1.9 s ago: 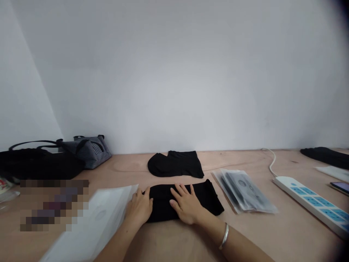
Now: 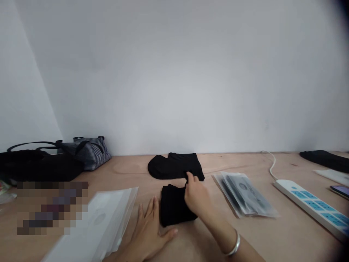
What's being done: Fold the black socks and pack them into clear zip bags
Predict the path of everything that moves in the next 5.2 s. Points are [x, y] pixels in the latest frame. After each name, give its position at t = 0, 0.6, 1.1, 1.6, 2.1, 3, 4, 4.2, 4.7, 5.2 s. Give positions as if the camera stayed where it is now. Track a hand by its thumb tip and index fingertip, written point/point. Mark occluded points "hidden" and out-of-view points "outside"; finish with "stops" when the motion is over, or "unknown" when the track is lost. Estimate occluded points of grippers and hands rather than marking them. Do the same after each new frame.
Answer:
black sock: [179, 204] [177, 205] [180, 207] [180, 207] [182, 216] [190, 207] [197, 201] [200, 200] [193, 206] [192, 212]
clear zip bag with logo: [92, 226] [92, 226] [92, 226] [92, 226] [92, 226] [92, 226] [164, 215] [165, 214] stops
left hand: [173, 231]/[160, 200] [176, 226]/[167, 189] [170, 223]/[176, 203] [166, 225]/[174, 201] [171, 204]/[170, 191] [155, 199]/[156, 193] [176, 196]/[175, 203] [178, 197]/[178, 204] [176, 199]/[178, 205] [179, 196]/[181, 201]
right hand: [190, 188]/[188, 173] [191, 223]/[176, 199] [191, 227]/[188, 211] [195, 212]/[189, 201] [193, 200]/[190, 194] [189, 210]/[196, 201] [191, 207]/[188, 194] [194, 202]/[191, 190] [187, 215]/[182, 204] [181, 214]/[178, 195]

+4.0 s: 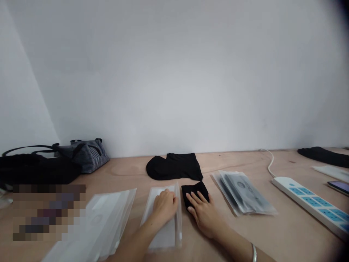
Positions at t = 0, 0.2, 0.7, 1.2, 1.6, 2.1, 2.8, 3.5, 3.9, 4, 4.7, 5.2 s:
black sock: [195, 201] [198, 199] [191, 206] [190, 212] [187, 229] [181, 216] [182, 213] [179, 212] [178, 209] [177, 209] [178, 208] [181, 209]
clear zip bag with logo: [162, 216] [163, 215] [163, 215] [161, 214] [165, 206] [166, 202] [175, 200] [176, 207] [177, 206] [178, 206] [178, 206] [180, 208]
left hand: [174, 197]/[174, 204] [177, 198]/[177, 204] [175, 199]/[177, 206] [177, 196]/[180, 202] [183, 216]/[186, 212] [183, 227]/[187, 207] [173, 221]/[180, 210] [163, 221]/[173, 219] [151, 231]/[162, 212] [149, 230]/[158, 217] [152, 226]/[158, 225] [171, 219]/[175, 201]
right hand: [189, 208]/[186, 194] [192, 202]/[189, 190] [186, 215]/[180, 204] [179, 214]/[176, 195] [197, 257]/[186, 214] [183, 228]/[176, 204] [190, 214]/[187, 211] [197, 217]/[194, 214] [186, 219]/[187, 213] [174, 227]/[176, 220] [200, 220]/[200, 228] [188, 223]/[185, 203]

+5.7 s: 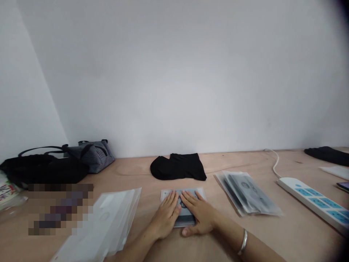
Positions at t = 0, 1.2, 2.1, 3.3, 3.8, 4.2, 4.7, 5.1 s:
clear zip bag with logo: [184, 207] hidden [244, 185] stops
black sock: [179, 167] [179, 167] [177, 166] [180, 221] [180, 229] [180, 233] [183, 206] [181, 207]
left hand: [181, 208]/[179, 195] [172, 203]/[168, 195] [169, 181]/[168, 176] [176, 259]/[177, 223] unknown

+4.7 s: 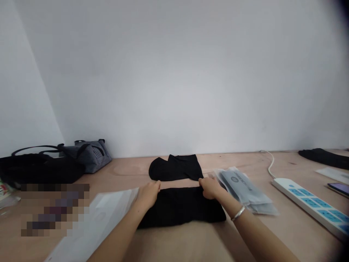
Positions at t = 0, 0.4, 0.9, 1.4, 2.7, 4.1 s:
left hand: [159, 189]/[161, 190] [175, 210]/[172, 195] [147, 205]/[152, 193] [142, 210]/[147, 198] [145, 190]/[149, 188] [168, 225]/[174, 201]
right hand: [207, 190]/[200, 185] [188, 212]/[187, 196] [169, 211]/[170, 196] [163, 220]/[167, 197] [197, 189]/[194, 179] [188, 215]/[181, 203]

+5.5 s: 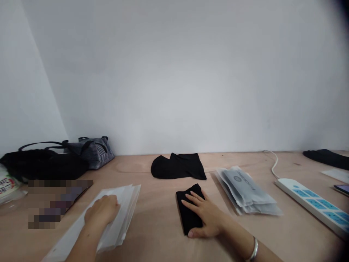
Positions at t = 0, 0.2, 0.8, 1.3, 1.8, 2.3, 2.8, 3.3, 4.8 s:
black sock: [191, 209] [191, 206] [196, 199] [193, 206] [185, 226] [187, 223] [183, 215] [181, 214] [180, 204]
clear zip bag with logo: hidden [109, 215] [164, 214] [164, 214] [161, 214] [171, 204] [176, 200] [176, 201] [179, 201]
right hand: [191, 240]/[183, 200] [188, 226]/[182, 201] [191, 205]/[186, 191] [183, 215]/[179, 198] [185, 218]/[180, 203] [198, 245]/[185, 208] [192, 235]/[185, 207] [196, 224]/[186, 209] [154, 223]/[157, 223]

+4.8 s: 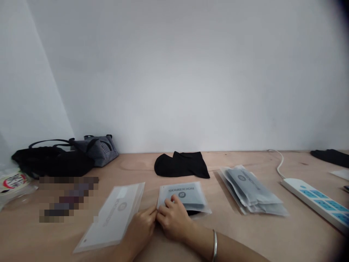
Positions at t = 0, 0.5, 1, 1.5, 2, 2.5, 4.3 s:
black sock: [184, 202] [186, 205] [186, 202] [185, 203] [191, 182] [242, 178] hidden
clear zip bag with logo: [183, 199] [186, 203] [185, 201] [185, 200] [191, 180] [242, 177] [246, 179]
black sock: [182, 164] [182, 164] [182, 164] [182, 164] [182, 164] [182, 164] [183, 217]
left hand: [154, 217]/[159, 222] [160, 216]/[164, 222] [181, 205]/[183, 192] [184, 202]/[182, 191] [156, 187]/[160, 184] [171, 195]/[167, 189] unknown
right hand: [158, 220]/[161, 220] [212, 216]/[212, 223] [193, 208]/[187, 192] [187, 225]/[183, 192] [203, 198]/[185, 182] [218, 179]/[220, 171] [239, 234]/[216, 223]

